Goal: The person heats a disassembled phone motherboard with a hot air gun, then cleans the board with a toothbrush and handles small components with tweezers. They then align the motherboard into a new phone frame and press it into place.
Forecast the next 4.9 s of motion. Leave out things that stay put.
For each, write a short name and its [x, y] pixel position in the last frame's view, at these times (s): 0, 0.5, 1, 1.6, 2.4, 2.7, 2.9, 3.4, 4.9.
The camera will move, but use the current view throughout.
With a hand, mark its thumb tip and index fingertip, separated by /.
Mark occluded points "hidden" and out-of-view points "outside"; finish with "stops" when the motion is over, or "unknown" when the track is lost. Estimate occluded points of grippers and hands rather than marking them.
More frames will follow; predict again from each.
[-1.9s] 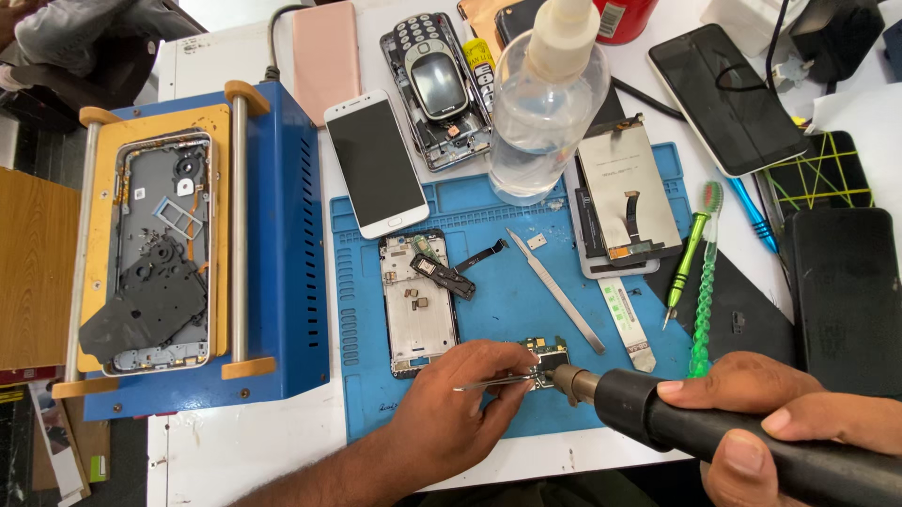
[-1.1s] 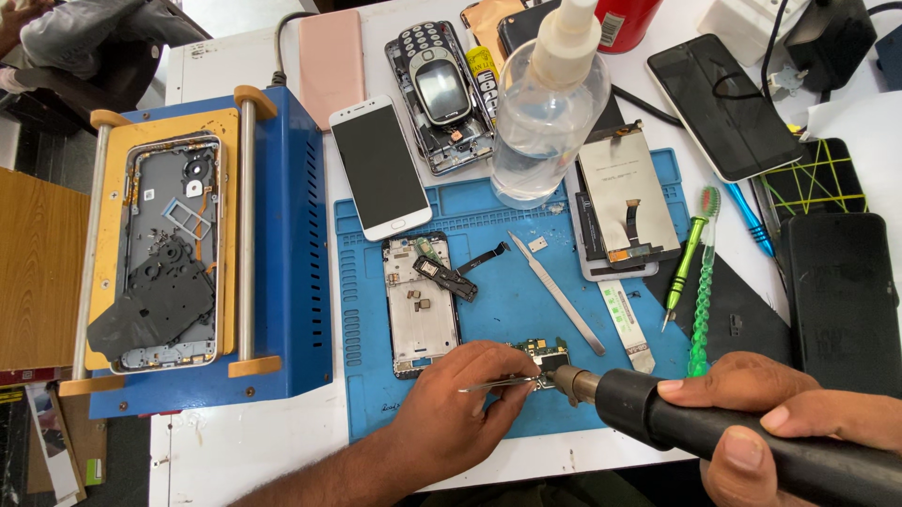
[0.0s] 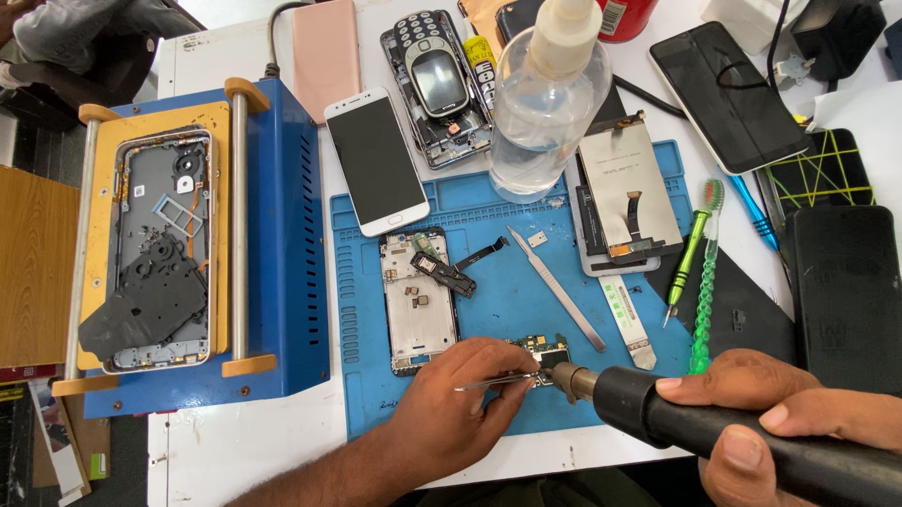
black hot air gun: [705, 427] [740, 432] [795, 449] [823, 454] [897, 470] outside outside outside hidden
metal tweezers: [495, 382] [516, 385] [546, 394] [574, 395] [600, 401] [614, 404] [612, 404] [608, 402] [661, 426]
left hand: [527, 390]/[528, 369] [558, 396]/[557, 372] [592, 404]/[589, 376] [628, 406]/[625, 374] [669, 411]/[665, 371] [688, 416]/[684, 373] [687, 419]/[682, 376] [686, 418]/[682, 372] [753, 446]/[750, 391]
right hand: [776, 421]/[716, 392] [818, 432]/[739, 398] [856, 423]/[789, 380] [896, 430]/[819, 392] outside/[895, 400] outside outside outside unknown

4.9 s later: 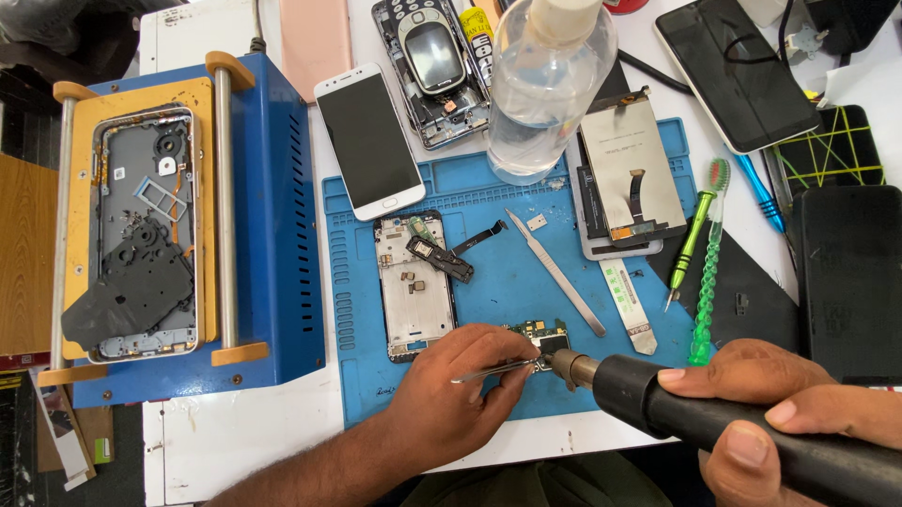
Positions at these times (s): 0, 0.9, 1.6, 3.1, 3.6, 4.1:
black hot air gun: [705, 420] [701, 418] [700, 417] outside hidden hidden
metal tweezers: [493, 372] [486, 368] [484, 368] [450, 343] [450, 324] [464, 304]
left hand: [527, 378]/[526, 357] [521, 372]/[522, 353] [520, 373]/[521, 348] [495, 362]/[491, 336] [493, 350]/[491, 321] [485, 327]/[491, 297]
right hand: [715, 406]/[756, 396] [709, 403]/[722, 410] [708, 391]/[699, 381] outside outside/[894, 291] [436, 346]/[422, 265]

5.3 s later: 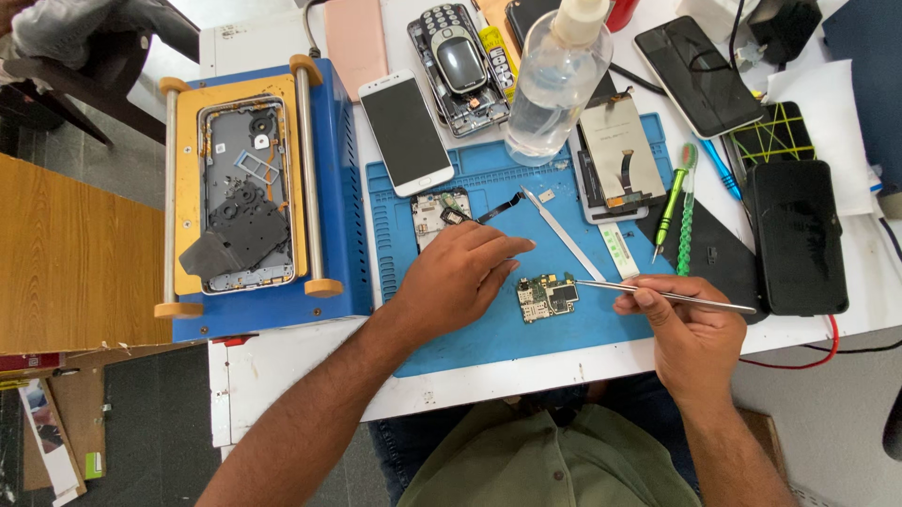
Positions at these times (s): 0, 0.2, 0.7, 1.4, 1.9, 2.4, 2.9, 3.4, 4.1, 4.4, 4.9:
metal tweezers: [665, 296] [657, 305] [651, 318] [623, 317] [620, 337] [652, 328] [692, 361] [665, 346] [633, 341] [635, 346] [646, 342]
left hand: [514, 268]/[527, 250] [514, 275]/[522, 260] [516, 287]/[520, 271] [514, 284]/[517, 271] [514, 289]/[518, 272] [534, 329]/[529, 289] [526, 351]/[525, 291] [528, 350]/[523, 292] [534, 349]/[529, 295] stops
right hand: [645, 296]/[645, 283] [630, 305]/[633, 291] [623, 312]/[629, 296] [600, 311]/[602, 300] [609, 335]/[605, 319] [633, 326]/[637, 307] [693, 371]/[688, 362] [644, 350]/[645, 332] [618, 348]/[615, 322] [623, 354]/[618, 329] [624, 344]/[630, 321]

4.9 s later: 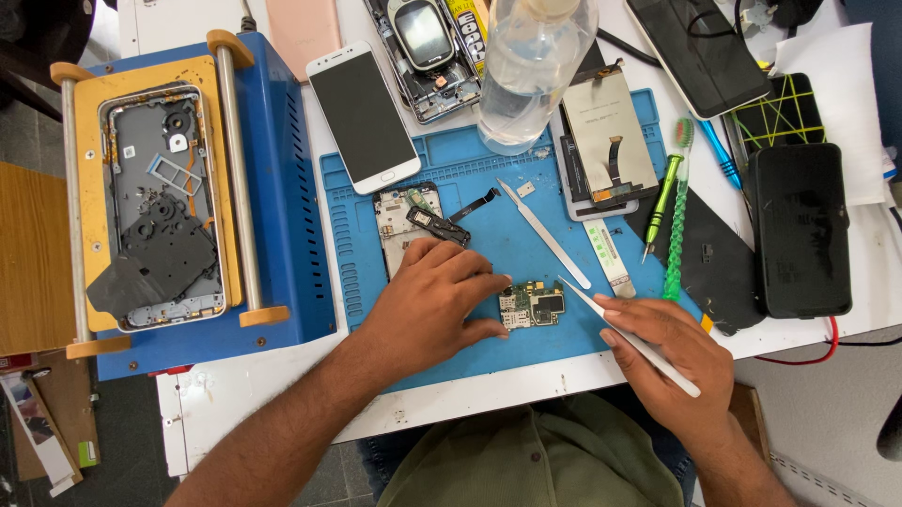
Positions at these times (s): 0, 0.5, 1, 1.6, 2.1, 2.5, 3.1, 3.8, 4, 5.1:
metal tweezers: [629, 337] [622, 329] [666, 284] [630, 302] [621, 301] [628, 308] [607, 324] [632, 302] [616, 303] [605, 321]
right hand: [605, 338]/[611, 313] [595, 329]/[602, 306] [630, 288]/[633, 267] [601, 307]/[606, 283] [595, 306]/[596, 282] [599, 310]/[600, 284] [594, 331]/[586, 301] [610, 299]/[597, 284] [600, 300]/[585, 282] [587, 321]/[582, 295]

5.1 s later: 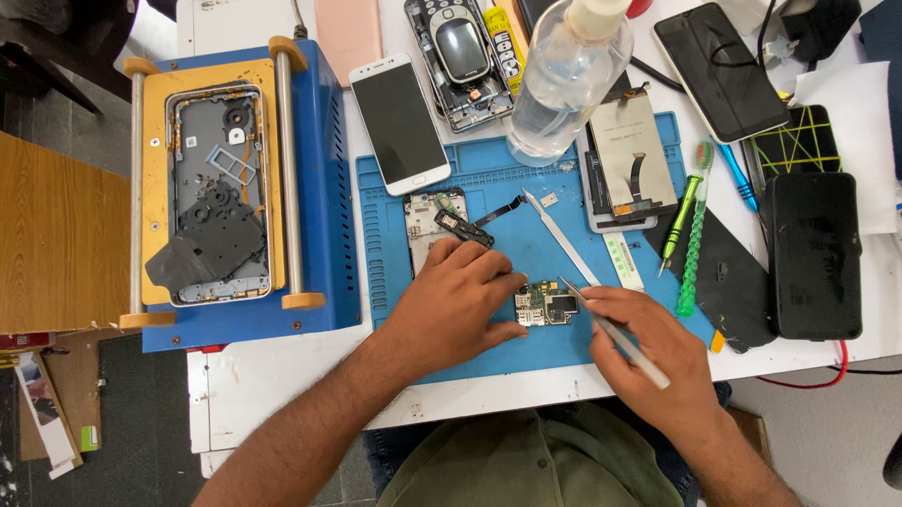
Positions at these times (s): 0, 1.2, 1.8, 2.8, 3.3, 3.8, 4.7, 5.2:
metal tweezers: [615, 332] [631, 314] [759, 323] [775, 335] [769, 326] [737, 323] [698, 315] [684, 302]
right hand: [596, 332]/[593, 305] [606, 316]/[605, 293] [716, 317]/[720, 296] [719, 332]/[724, 310] [715, 319]/[722, 296] [685, 316]/[690, 301] [666, 327]/[692, 333] [708, 261]/[716, 261]

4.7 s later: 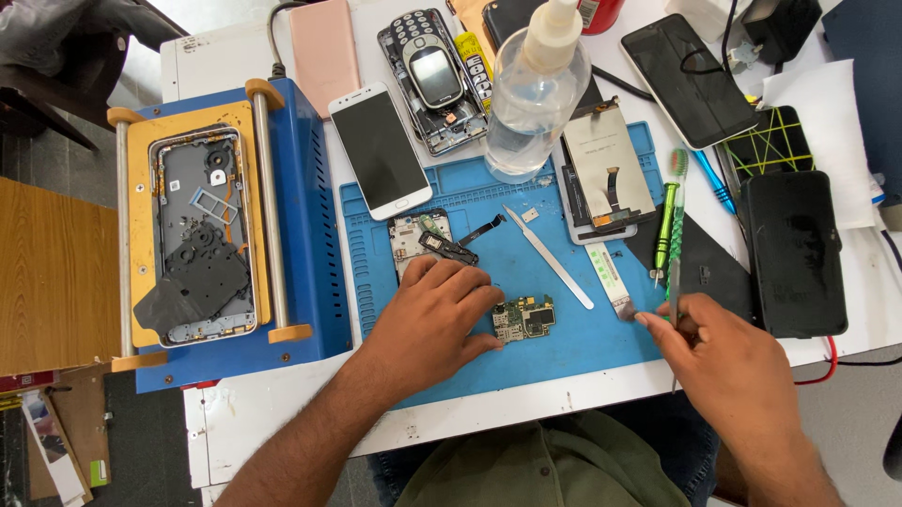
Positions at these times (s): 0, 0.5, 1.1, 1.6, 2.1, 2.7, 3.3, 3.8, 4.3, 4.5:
metal tweezers: [674, 317] [658, 306] stops
green phone motherboard: [523, 320] [521, 318] [522, 315] [519, 302] [522, 309] [523, 299] [520, 281] [520, 288] [523, 294] [523, 296]
green toothbrush: [676, 225] [676, 225] [703, 231] [759, 220] [708, 6] [597, 30] [713, 44] [535, 313] [533, 314] [548, 306]
left hand: [497, 349]/[499, 299] [497, 349]/[495, 305] [492, 329]/[492, 311] [492, 309]/[502, 281] [497, 317]/[509, 293] [495, 307]/[505, 281] [493, 292]/[502, 254] [505, 305]/[508, 270] [502, 311]/[507, 275] [500, 315]/[507, 279]
right hand: [651, 329]/[677, 332] [685, 262]/[695, 261] [715, 282]/[735, 244] [752, 251]/[749, 218] outside outside/[533, 22] [681, 12]/outside [568, 351]/[548, 294] [566, 360]/[546, 320] [569, 365]/[546, 311]

